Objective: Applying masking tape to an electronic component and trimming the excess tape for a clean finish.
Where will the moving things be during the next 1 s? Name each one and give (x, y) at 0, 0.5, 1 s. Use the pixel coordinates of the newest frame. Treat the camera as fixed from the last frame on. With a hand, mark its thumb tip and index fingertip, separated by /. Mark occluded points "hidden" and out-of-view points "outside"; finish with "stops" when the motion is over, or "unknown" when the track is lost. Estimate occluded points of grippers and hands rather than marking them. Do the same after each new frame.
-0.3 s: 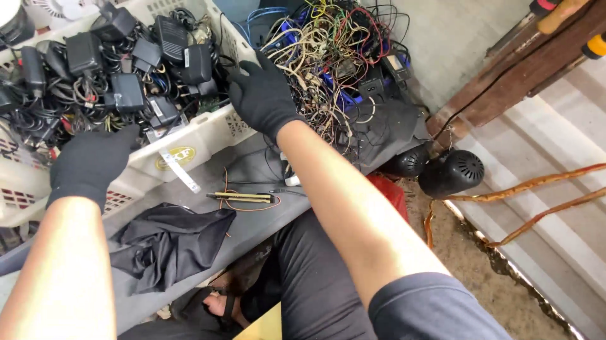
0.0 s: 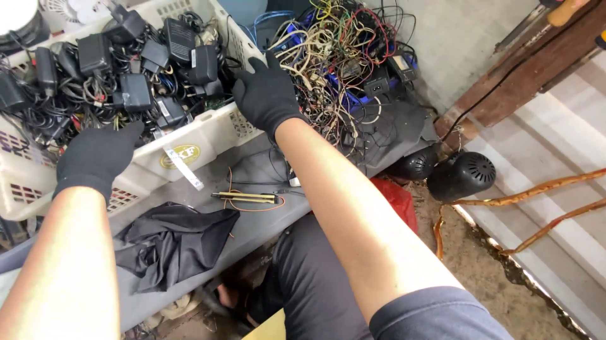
left hand: (139, 123)/(121, 145) (136, 126)/(122, 153) (143, 136)/(140, 135)
right hand: (236, 81)/(233, 71) (236, 78)/(234, 72) (249, 83)/(249, 69)

